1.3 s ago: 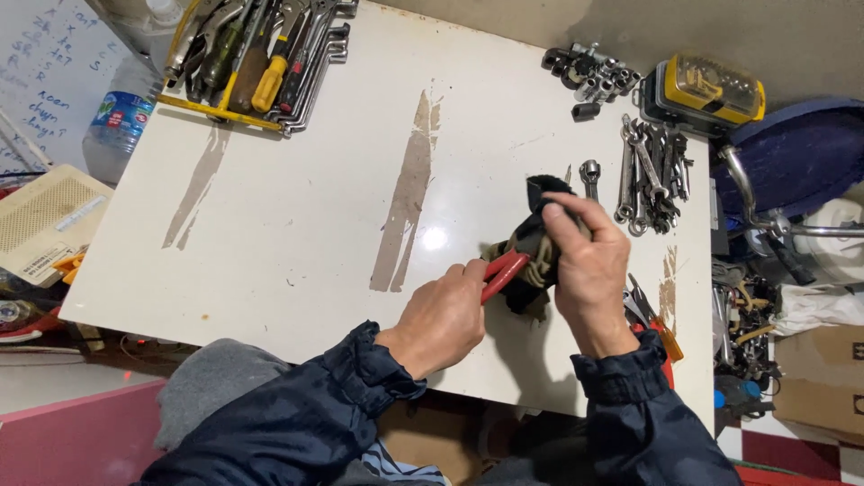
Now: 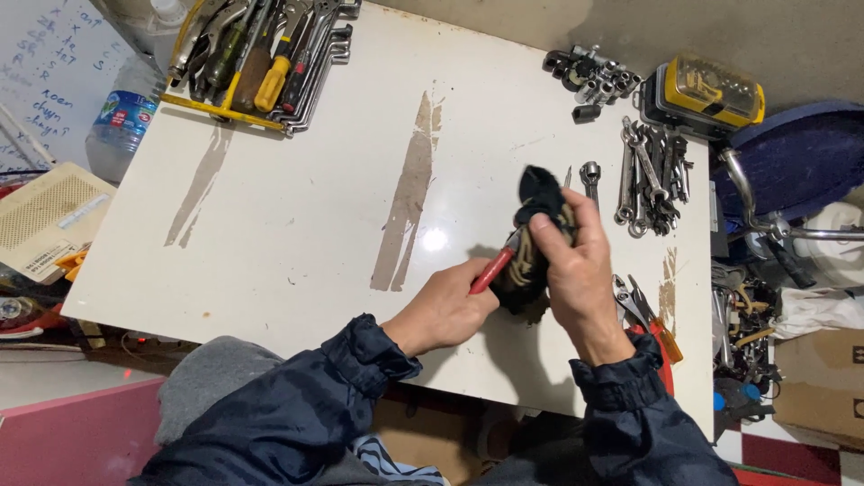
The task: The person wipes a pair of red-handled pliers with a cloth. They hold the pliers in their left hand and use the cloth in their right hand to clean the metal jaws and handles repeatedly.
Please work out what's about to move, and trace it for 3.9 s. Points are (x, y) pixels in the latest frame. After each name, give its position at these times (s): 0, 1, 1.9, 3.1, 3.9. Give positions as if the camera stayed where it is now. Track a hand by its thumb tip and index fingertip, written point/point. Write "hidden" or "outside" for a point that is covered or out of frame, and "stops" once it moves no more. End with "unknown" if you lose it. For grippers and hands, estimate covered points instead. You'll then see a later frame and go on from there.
red-handled pliers: (497, 263) (507, 266) (494, 235) (503, 270) (481, 234)
dark patterned cloth: (532, 246) (541, 251) (537, 250) (538, 243) (511, 269)
left hand: (502, 296)/(500, 282) (491, 309)/(491, 295) (489, 280)/(493, 275) (491, 305)/(490, 285) (479, 286)/(478, 271)
right hand: (536, 217)/(549, 190) (560, 208)/(554, 197) (546, 219)/(542, 203) (540, 213)/(552, 201) (507, 249)/(534, 216)

